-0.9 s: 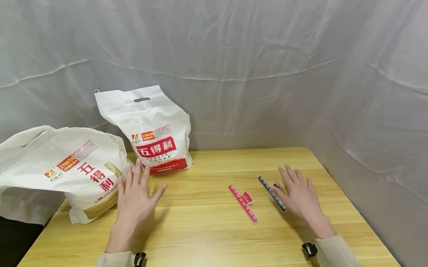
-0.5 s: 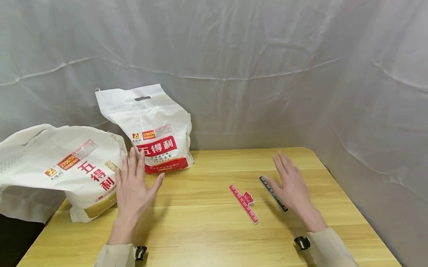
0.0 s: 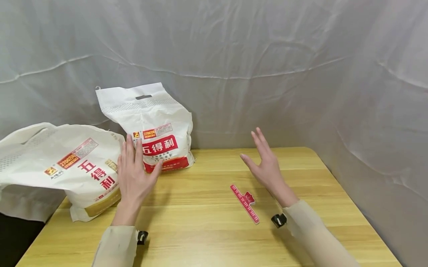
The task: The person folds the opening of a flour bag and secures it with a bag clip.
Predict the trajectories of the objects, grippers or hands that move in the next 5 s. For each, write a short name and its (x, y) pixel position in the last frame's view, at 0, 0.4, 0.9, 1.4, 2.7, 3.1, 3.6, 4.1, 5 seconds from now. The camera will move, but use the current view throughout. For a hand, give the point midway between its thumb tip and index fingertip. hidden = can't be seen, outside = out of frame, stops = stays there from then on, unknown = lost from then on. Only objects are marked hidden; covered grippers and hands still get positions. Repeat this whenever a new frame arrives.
white flour bag with red base: (154, 131) (154, 131) (154, 131) (154, 131) (154, 129) (157, 128) (163, 128) (173, 127) (202, 127)
left hand: (151, 149) (151, 141) (150, 136) (152, 138) (156, 145) (159, 145) (165, 144) (175, 144) (201, 142)
right hand: (248, 144) (224, 136) (198, 135) (187, 137) (183, 138) (185, 137) (192, 137) (201, 137) (227, 137)

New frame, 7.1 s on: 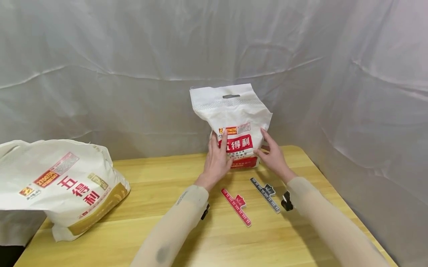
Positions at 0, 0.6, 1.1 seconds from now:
left hand: (231, 143) (228, 136) (233, 116)
right hand: (259, 139) (268, 135) (274, 122)

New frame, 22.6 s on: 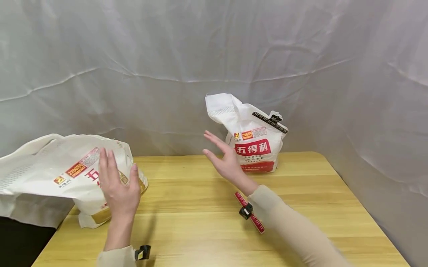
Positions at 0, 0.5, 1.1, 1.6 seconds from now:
left hand: (125, 158) (78, 179) (65, 190) (74, 191)
right hand: (205, 143) (175, 148) (142, 157) (128, 163)

